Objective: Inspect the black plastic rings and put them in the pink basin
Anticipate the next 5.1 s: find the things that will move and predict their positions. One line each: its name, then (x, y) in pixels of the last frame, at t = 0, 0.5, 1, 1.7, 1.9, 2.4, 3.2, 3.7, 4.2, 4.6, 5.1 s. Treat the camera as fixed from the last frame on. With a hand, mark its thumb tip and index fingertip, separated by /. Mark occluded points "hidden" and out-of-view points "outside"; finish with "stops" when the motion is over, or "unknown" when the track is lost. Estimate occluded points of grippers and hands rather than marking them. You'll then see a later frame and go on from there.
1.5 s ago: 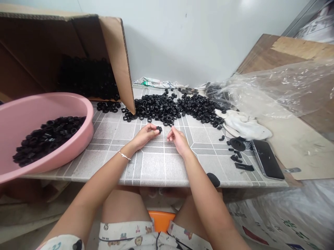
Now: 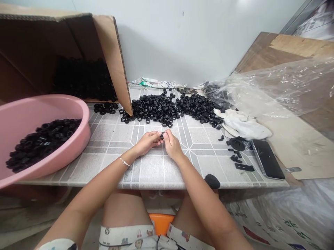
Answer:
black plastic ring: (162, 135) (160, 137) (115, 105) hidden hidden hidden hidden hidden hidden hidden hidden
black plastic ring: hidden hidden hidden (147, 122) (147, 122) (150, 132) (154, 127) (158, 131) (158, 134) (159, 133) (162, 135)
small black plastic insert: hidden hidden hidden hidden hidden hidden (179, 119) (160, 131) hidden hidden hidden
left hand: (162, 133)/(162, 139) (162, 142)/(159, 140) (112, 106)/(115, 108) (114, 107)/(122, 106) (153, 132)/(154, 128) (150, 133)/(153, 134) (155, 130)/(155, 126) (158, 133)/(158, 129) (160, 135)/(158, 133) (159, 134)/(157, 134) (160, 134)/(158, 137)
right hand: (164, 133)/(164, 140) (164, 133)/(164, 142) (170, 128)/(165, 133) (167, 130)/(162, 137) (166, 130)/(163, 136) (199, 127)/(197, 126) (180, 122)/(184, 117) (159, 134)/(160, 131) (158, 136)/(161, 135) stops

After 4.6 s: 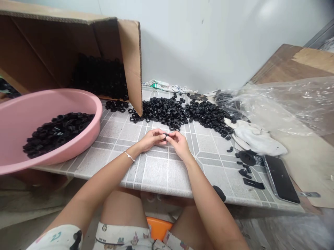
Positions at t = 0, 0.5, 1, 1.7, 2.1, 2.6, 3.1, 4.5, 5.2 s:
left hand: (167, 136)/(165, 135) (167, 136)/(165, 138) (166, 135)/(167, 137) (165, 134)/(166, 137) (167, 136)/(165, 133) (164, 131)/(164, 135) (167, 135)/(166, 136) (167, 134)/(164, 128) (167, 140)/(170, 134)
right hand: (167, 136)/(168, 137) (167, 138)/(167, 138) (165, 138)/(165, 137) (164, 138)/(164, 135) (167, 136)/(167, 132) (166, 137)/(166, 134) (171, 133)/(169, 142) (173, 132)/(169, 139) (173, 131)/(169, 141)

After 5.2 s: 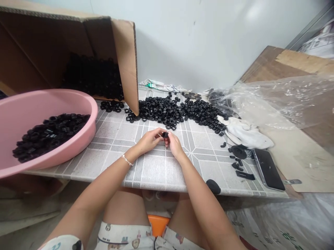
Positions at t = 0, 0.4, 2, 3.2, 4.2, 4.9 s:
black plastic ring: (165, 135) (165, 132) (164, 135) (80, 102) hidden hidden
left hand: (164, 139)/(167, 132) (165, 134)/(163, 134) (166, 140)/(163, 139) (86, 103)/(88, 99) (163, 144)/(169, 136) (159, 140)/(160, 135)
right hand: (170, 130)/(166, 139) (164, 134)/(164, 138) (167, 131)/(164, 140) (171, 128)/(167, 138) (168, 136)/(164, 133) (185, 117)/(186, 115)

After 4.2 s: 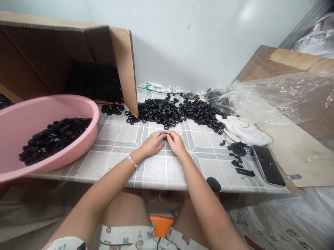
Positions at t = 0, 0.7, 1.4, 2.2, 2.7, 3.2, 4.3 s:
black plastic ring: (164, 135) (159, 138) (162, 135) (161, 136) (160, 135) (162, 138) (158, 132)
small black plastic insert: hidden (186, 114) (164, 135) hidden hidden hidden hidden
left hand: (163, 144)/(169, 137) (159, 141)/(160, 136) (162, 136)/(161, 134) (162, 132)/(160, 136) (160, 131)/(160, 135) (163, 135)/(160, 138) (158, 130)/(155, 133)
right hand: (167, 136)/(163, 134) (184, 118)/(184, 116) (163, 137)/(162, 134) (165, 132)/(164, 140) (165, 133)/(162, 132) (164, 134)/(165, 142) (165, 135)/(162, 133)

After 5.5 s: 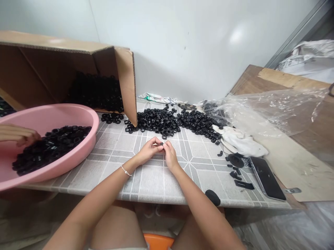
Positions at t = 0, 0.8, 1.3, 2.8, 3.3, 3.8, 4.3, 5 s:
left hand: (164, 147)/(161, 145) (164, 144)/(161, 146) (166, 149)/(162, 148) (161, 148)/(165, 143) (158, 149)/(165, 147) (161, 143)/(163, 138) (163, 148)/(164, 144) (164, 142)/(165, 143)
right hand: (164, 143)/(166, 149) (163, 144)/(164, 151) (164, 143)/(160, 149) (179, 138)/(178, 136) (185, 128)/(184, 124) (170, 137)/(172, 136) (164, 144)/(165, 145) (170, 139)/(167, 138)

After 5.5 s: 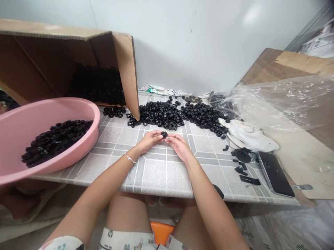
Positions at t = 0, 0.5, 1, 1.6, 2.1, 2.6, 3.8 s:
black plastic ring: (164, 135) (163, 134) (159, 155) (164, 155) (165, 131) (161, 132) (164, 133)
left hand: (164, 137)/(164, 134) (164, 137)/(163, 134) (162, 138)/(163, 135) (161, 138)/(164, 137) (161, 133)/(163, 134) (159, 129)/(160, 130) (163, 130)/(163, 135)
right hand: (170, 137)/(169, 136) (168, 139)/(167, 132) (165, 139)/(164, 133) (155, 157)/(158, 155) (163, 134)/(164, 132) (162, 133)/(162, 129) (164, 134)/(163, 133)

